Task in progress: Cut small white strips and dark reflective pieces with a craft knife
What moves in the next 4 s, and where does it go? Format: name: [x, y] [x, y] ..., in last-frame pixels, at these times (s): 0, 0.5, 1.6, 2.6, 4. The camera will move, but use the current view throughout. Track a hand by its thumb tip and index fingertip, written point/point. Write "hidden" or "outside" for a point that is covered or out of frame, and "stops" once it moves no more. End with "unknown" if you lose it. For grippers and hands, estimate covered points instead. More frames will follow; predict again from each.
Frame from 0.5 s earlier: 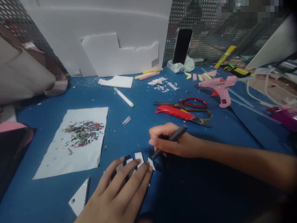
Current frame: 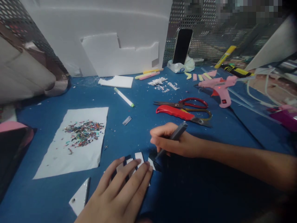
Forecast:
right hand: [149, 146]/[163, 152] [149, 142]/[162, 149] [150, 139]/[161, 148] [150, 135]/[162, 148] [150, 133]/[163, 147]

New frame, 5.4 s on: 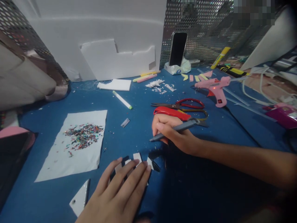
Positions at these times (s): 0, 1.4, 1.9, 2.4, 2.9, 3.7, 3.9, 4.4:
gray pen-style craft knife: [174, 130] [169, 140] [172, 140] [171, 141] [168, 140] [172, 139] [169, 138] [168, 138]
right hand: [155, 124]/[157, 136] [148, 140]/[161, 149] [148, 143]/[164, 153] [148, 143]/[164, 152] [149, 137]/[160, 149] [150, 136]/[163, 151] [150, 134]/[162, 149] [148, 137]/[159, 147]

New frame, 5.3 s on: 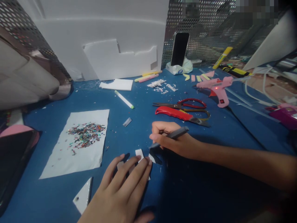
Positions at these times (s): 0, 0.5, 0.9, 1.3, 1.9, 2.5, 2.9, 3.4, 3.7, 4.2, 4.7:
gray pen-style craft knife: [169, 137] [169, 137] [169, 136] [170, 136] [171, 135] [170, 134] [170, 135] [171, 134] [172, 133] [175, 134] [174, 130]
right hand: [150, 136]/[162, 145] [150, 135]/[161, 144] [150, 134]/[160, 143] [151, 131]/[161, 143] [152, 131]/[162, 144] [152, 128]/[161, 143] [151, 129]/[162, 143] [152, 126]/[162, 142] [154, 124]/[165, 142] [157, 128]/[156, 133] [160, 128]/[162, 140]

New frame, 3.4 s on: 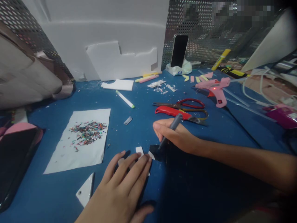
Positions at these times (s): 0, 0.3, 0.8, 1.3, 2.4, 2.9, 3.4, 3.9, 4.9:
gray pen-style craft knife: [170, 132] [171, 130] [174, 131] [173, 128] [174, 135] [172, 138] stops
right hand: [152, 124]/[162, 140] [154, 122]/[164, 140] [157, 126]/[156, 130] [160, 125]/[161, 137] [157, 132]/[163, 142] [153, 136]/[165, 146] [152, 138]/[168, 147] [153, 136]/[165, 147] [152, 142]/[166, 149]

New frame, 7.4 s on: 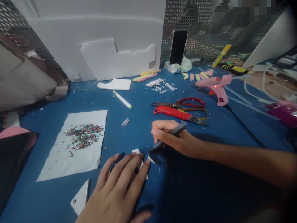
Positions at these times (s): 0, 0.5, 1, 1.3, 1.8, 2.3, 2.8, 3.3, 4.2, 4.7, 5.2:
gray pen-style craft knife: [169, 136] [170, 135] [169, 137] [171, 139] [172, 141] [171, 141] [173, 129] [168, 135] [170, 134] [171, 135] [174, 129]
left hand: [149, 208]/[151, 166] [150, 207]/[151, 165] [149, 208]/[150, 166] [150, 208]/[151, 166] [149, 207]/[150, 165] [149, 208]/[150, 165] [149, 208]/[150, 165] [153, 206]/[167, 180] [150, 193]/[157, 164] [149, 192]/[152, 164] [155, 183]/[149, 151]
right hand: [152, 132]/[161, 146] [152, 132]/[163, 146] [151, 134]/[162, 147] [150, 140]/[164, 151] [150, 144]/[165, 153] [150, 145]/[165, 153] [157, 125]/[153, 135] [151, 135]/[143, 137] [153, 132]/[147, 137] [153, 134]/[147, 139] [156, 126]/[149, 133]

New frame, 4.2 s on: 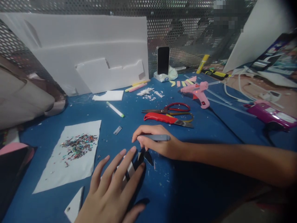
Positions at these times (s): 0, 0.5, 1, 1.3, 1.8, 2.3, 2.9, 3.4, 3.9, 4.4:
gray pen-style craft knife: [154, 138] [155, 138] [157, 133] [159, 133] [160, 134] [159, 134] [160, 135] [161, 136] [161, 136] [159, 141]
white and black striped craft piece: [133, 166] [132, 164] [133, 168] [134, 169] [131, 167] [129, 166] stops
left hand: [140, 196]/[144, 167] [138, 195]/[140, 167] [144, 185]/[137, 155] [144, 175]/[142, 152] [140, 172]/[137, 144] [133, 170]/[133, 142] [133, 170]/[132, 141] [137, 169]/[133, 139] [136, 168]/[132, 139] [137, 170]/[129, 140]
right hand: [138, 138]/[134, 142] [139, 139]/[135, 144] [141, 132]/[136, 138] [143, 130]/[138, 138] [144, 130]/[138, 136] [144, 130]/[140, 136] [145, 132]/[141, 138] [144, 134]/[142, 141] [144, 134]/[141, 141] [141, 141]/[151, 148]

